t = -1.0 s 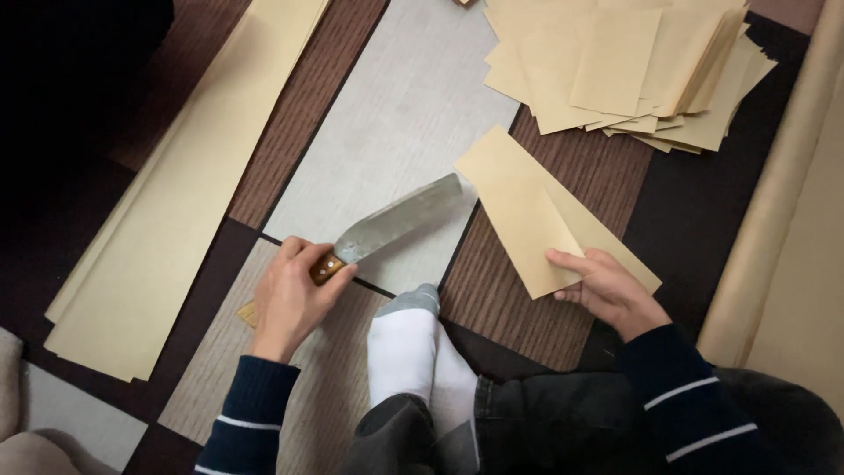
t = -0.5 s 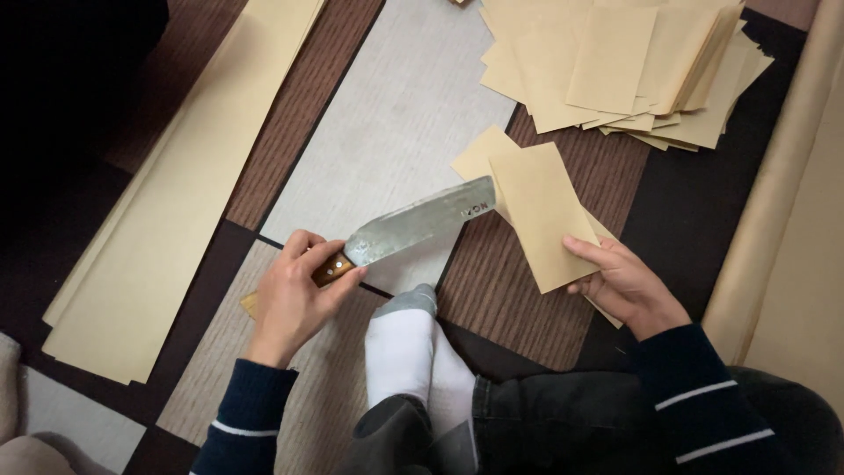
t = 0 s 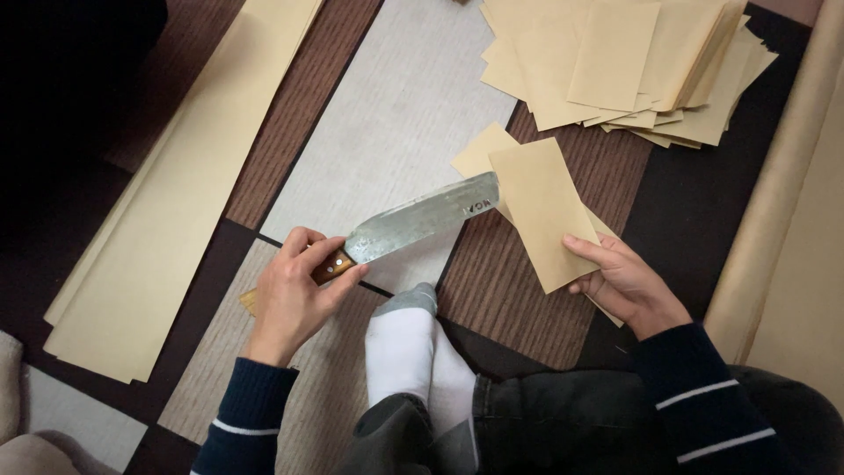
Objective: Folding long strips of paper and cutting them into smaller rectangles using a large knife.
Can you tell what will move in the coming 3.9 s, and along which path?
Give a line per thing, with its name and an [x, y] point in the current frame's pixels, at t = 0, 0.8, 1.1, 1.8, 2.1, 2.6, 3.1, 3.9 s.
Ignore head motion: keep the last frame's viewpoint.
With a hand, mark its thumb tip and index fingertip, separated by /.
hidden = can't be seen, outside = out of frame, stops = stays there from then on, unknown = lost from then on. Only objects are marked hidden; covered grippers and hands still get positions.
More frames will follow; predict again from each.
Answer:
large knife with wooden handle: [378, 236] [382, 231] [419, 220] [413, 220] [395, 226] [411, 222] [395, 228] [382, 215]
folded tan paper piece: [546, 215] [531, 217] [501, 228] [497, 227] [511, 228] [492, 240] [505, 242] [503, 261]
left hand: [364, 269]/[344, 245] [373, 263]/[351, 237] [412, 253]/[391, 225] [406, 247]/[383, 220] [391, 257]/[368, 228] [404, 251]/[385, 225] [387, 256]/[368, 228] [371, 247]/[351, 226]
right hand: [572, 237]/[560, 242] [555, 241]/[550, 246] [525, 249]/[526, 253] [527, 250]/[529, 255] [538, 248]/[539, 252] [523, 260]/[523, 261] [539, 261]/[538, 261] [538, 279]/[538, 278]

